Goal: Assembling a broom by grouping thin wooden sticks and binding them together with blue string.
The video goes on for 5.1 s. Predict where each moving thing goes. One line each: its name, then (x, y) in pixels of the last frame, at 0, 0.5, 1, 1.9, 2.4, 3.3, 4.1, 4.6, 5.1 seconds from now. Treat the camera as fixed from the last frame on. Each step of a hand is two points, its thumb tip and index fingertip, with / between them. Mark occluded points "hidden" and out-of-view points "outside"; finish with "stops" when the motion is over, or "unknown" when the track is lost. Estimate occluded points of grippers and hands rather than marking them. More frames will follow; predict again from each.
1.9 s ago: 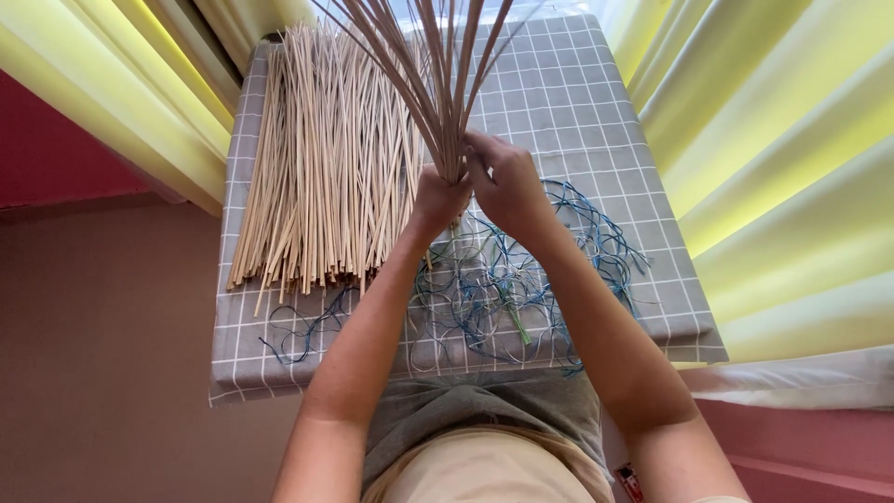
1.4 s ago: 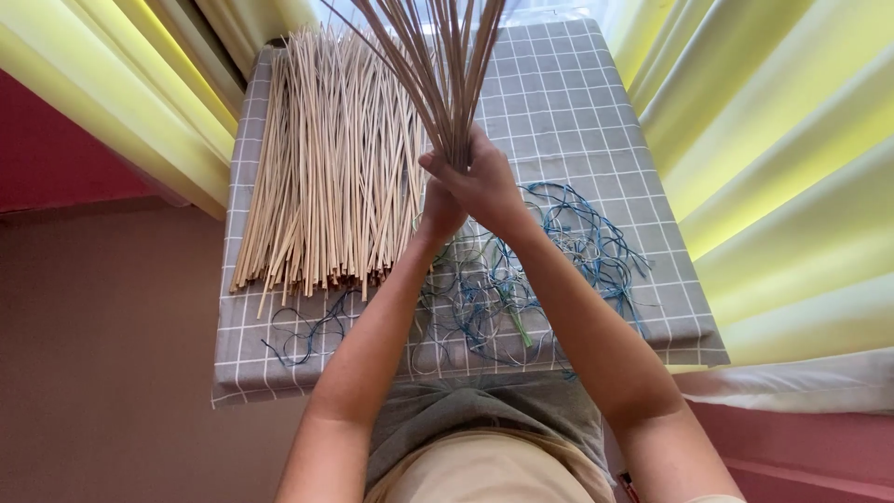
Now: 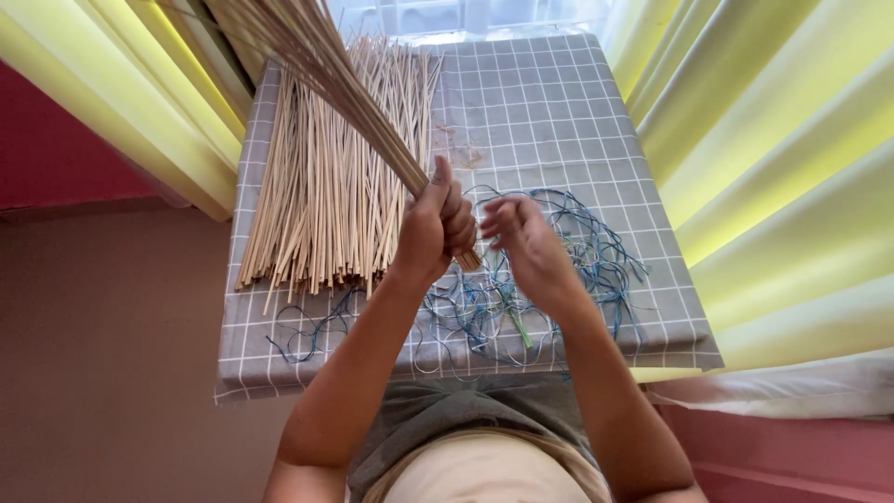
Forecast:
bundle of thin wooden sticks: (363, 115) (396, 142) (420, 146) (425, 160) (415, 157) (427, 164) (441, 167) (446, 168) (437, 162)
left hand: (433, 159)/(435, 222) (470, 197)/(463, 252) (487, 211)/(470, 265) (425, 173)/(455, 167) (410, 163)/(449, 174) (435, 192)/(469, 212) (482, 208)/(471, 262) (443, 197)/(490, 200) (452, 198)/(460, 198)
right hand: (505, 204)/(485, 208) (469, 290)/(472, 281) (478, 292)/(471, 281) (502, 295)/(497, 320) (494, 304)/(490, 328) (495, 308)/(498, 332) (471, 319)/(464, 310) (473, 308)/(485, 331) (463, 310)/(471, 328)

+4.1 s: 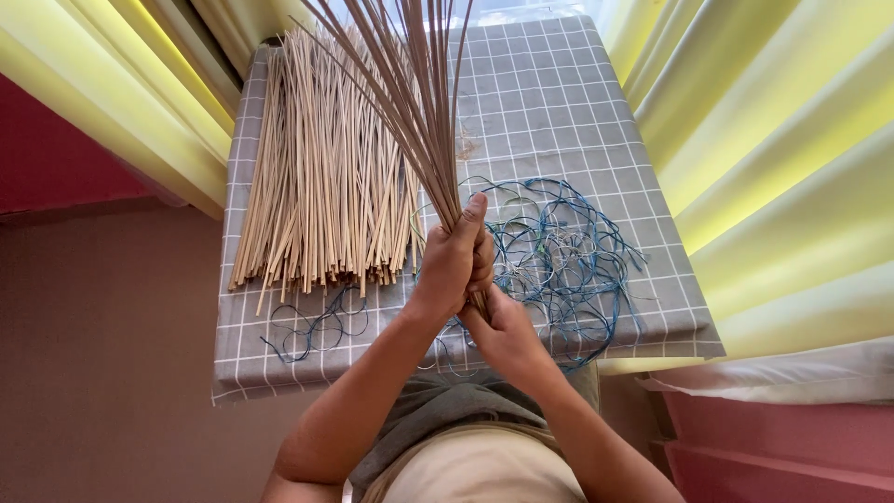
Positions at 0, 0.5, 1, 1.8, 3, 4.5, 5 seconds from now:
bundle of thin wooden sticks: (430, 154) (436, 156) (427, 149) (397, 158) (374, 158) (382, 158) (389, 158)
left hand: (473, 197)/(462, 253) (433, 185)/(481, 188) (442, 186)/(451, 186) (441, 181)/(443, 180) (356, 143)/(399, 170) (414, 185)/(418, 184) (417, 186)/(418, 181)
right hand: (465, 309)/(458, 301) (467, 298)/(479, 322) (456, 301)/(464, 319) (445, 307)/(447, 320) (445, 319)/(458, 338) (448, 308)/(450, 318) (448, 309)/(450, 322)

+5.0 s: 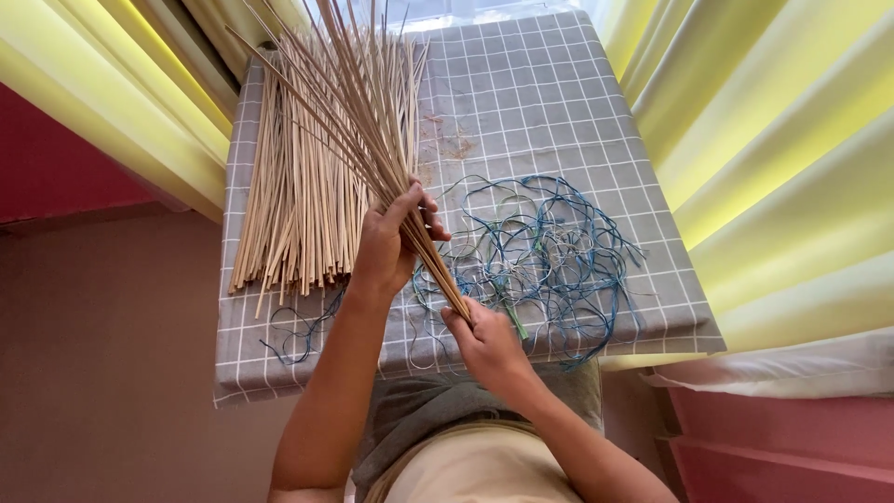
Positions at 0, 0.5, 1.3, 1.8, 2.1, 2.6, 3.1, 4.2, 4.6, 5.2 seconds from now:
bundle of thin wooden sticks: (383, 162) (368, 164) (416, 160) (410, 157) (408, 160) (393, 162) (348, 172) (351, 168) (312, 190) (388, 176)
left hand: (411, 190)/(413, 184) (336, 152)/(390, 151) (441, 235)/(467, 236) (460, 240)/(462, 244) (446, 228)/(459, 255) (431, 214)/(433, 270) (388, 199)/(400, 256) (401, 209)/(406, 269) (377, 217)/(397, 273) (424, 218)/(418, 278)
right hand: (445, 311)/(447, 325) (434, 320)/(441, 342) (451, 311)/(470, 332) (450, 310)/(464, 331) (446, 313)/(463, 334) (442, 314)/(448, 337) (458, 314)/(441, 306) (458, 307)/(444, 333) (482, 286)/(455, 306) (442, 358)/(454, 369)

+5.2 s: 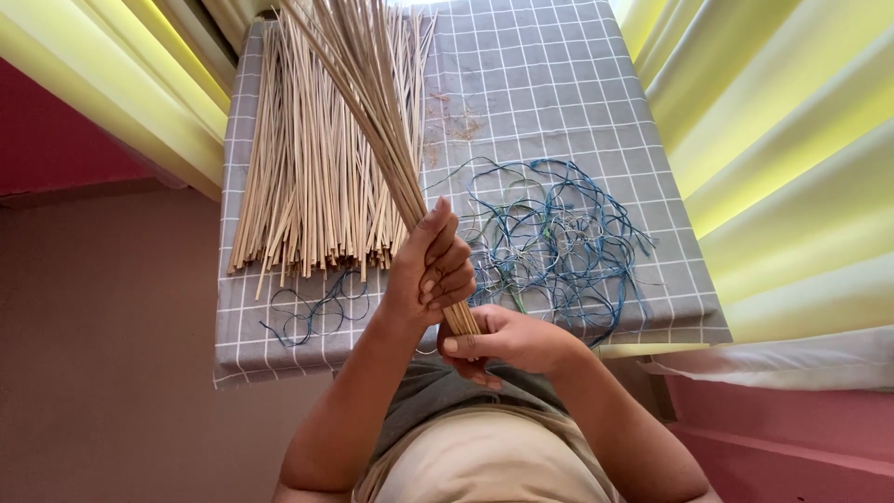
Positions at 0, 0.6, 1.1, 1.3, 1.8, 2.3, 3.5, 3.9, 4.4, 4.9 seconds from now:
bundle of thin wooden sticks: (394, 156) (288, 184) (267, 219) (267, 215) (290, 200) (299, 203) (288, 282) (281, 282) (283, 282) (287, 303)
left hand: (430, 201)/(423, 263) (371, 208)/(397, 264) (353, 225)/(393, 273) (355, 222)/(388, 272) (361, 231)/(404, 198) (482, 267)/(508, 242) (484, 317)/(450, 303) (486, 306)/(461, 299) (487, 295)/(455, 298) (490, 277)/(464, 307)
right hand: (446, 344)/(458, 356) (510, 272)/(465, 303) (495, 259)/(476, 292) (497, 257)/(479, 289) (508, 246)/(492, 282) (524, 244)/(500, 283) (487, 260)/(472, 310) (488, 261)/(476, 312) (497, 289)/(482, 256) (503, 293)/(489, 266)

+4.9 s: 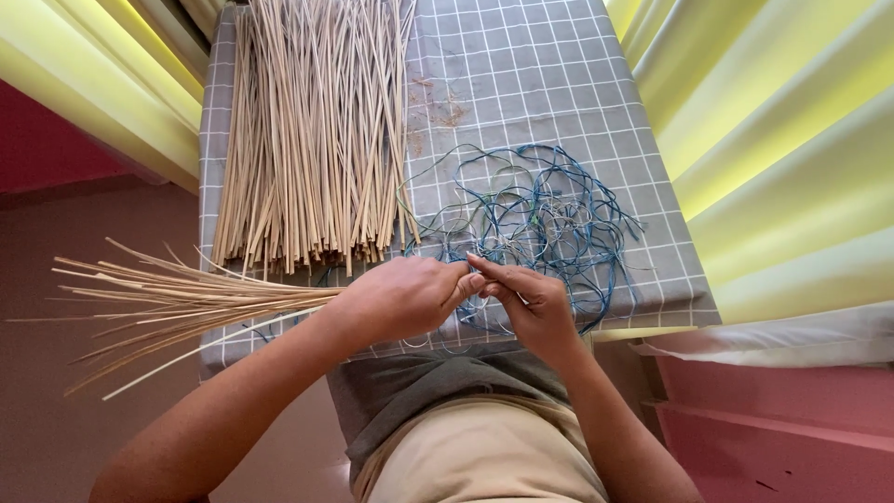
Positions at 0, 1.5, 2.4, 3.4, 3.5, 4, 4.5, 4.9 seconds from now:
bundle of thin wooden sticks: (272, 300) (256, 276) (297, 272) (278, 265) (274, 266) (266, 268) (262, 270) (270, 277)
piece of blue string: hidden (509, 188) (537, 172) (542, 180) (538, 196) (499, 216) (468, 218) (460, 221)
left hand: (478, 268)/(453, 298) (453, 253)/(408, 233) (448, 251)/(449, 243) (442, 206)/(448, 202) (442, 206)/(446, 200) (433, 202)/(444, 188) (461, 222)/(455, 241) (472, 246)/(449, 253)
right hand: (491, 284)/(477, 256) (509, 176)/(502, 169) (579, 153)/(565, 154) (555, 181)/(540, 161) (548, 187)/(530, 180) (517, 217)/(504, 213) (483, 219)/(472, 209) (476, 217)/(468, 207)

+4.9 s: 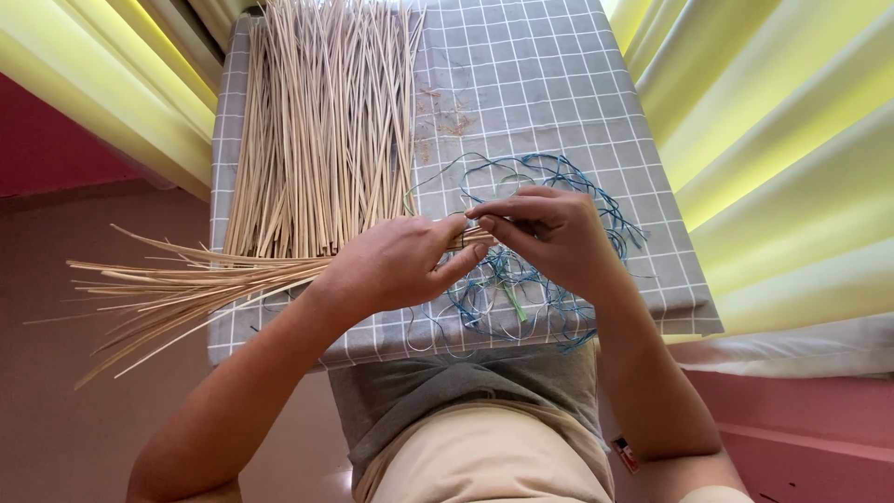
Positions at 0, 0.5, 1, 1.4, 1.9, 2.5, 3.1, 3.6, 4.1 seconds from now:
bundle of thin wooden sticks: (279, 275) (284, 280) (288, 285) (287, 287) (276, 288) (240, 280) (264, 286) (288, 308) (311, 320)
piece of blue string: (467, 224) (474, 227) (475, 243) (479, 255) (479, 252) (463, 246) (484, 260) (496, 268) (498, 280)
left hand: (479, 248)/(455, 255) (481, 252)/(456, 266) (488, 270)/(459, 282) (495, 279)/(460, 290) (483, 266)/(460, 270) (451, 251)/(452, 232) (478, 271)/(479, 225) (491, 284)/(483, 271) (506, 298)/(467, 318)
right hand: (483, 220)/(475, 210) (494, 207)/(482, 201) (479, 201)/(469, 190) (469, 218)/(462, 214) (480, 219)/(476, 214) (485, 278)/(481, 273) (486, 230)/(480, 226) (492, 225)/(502, 215) (492, 240)/(520, 238)

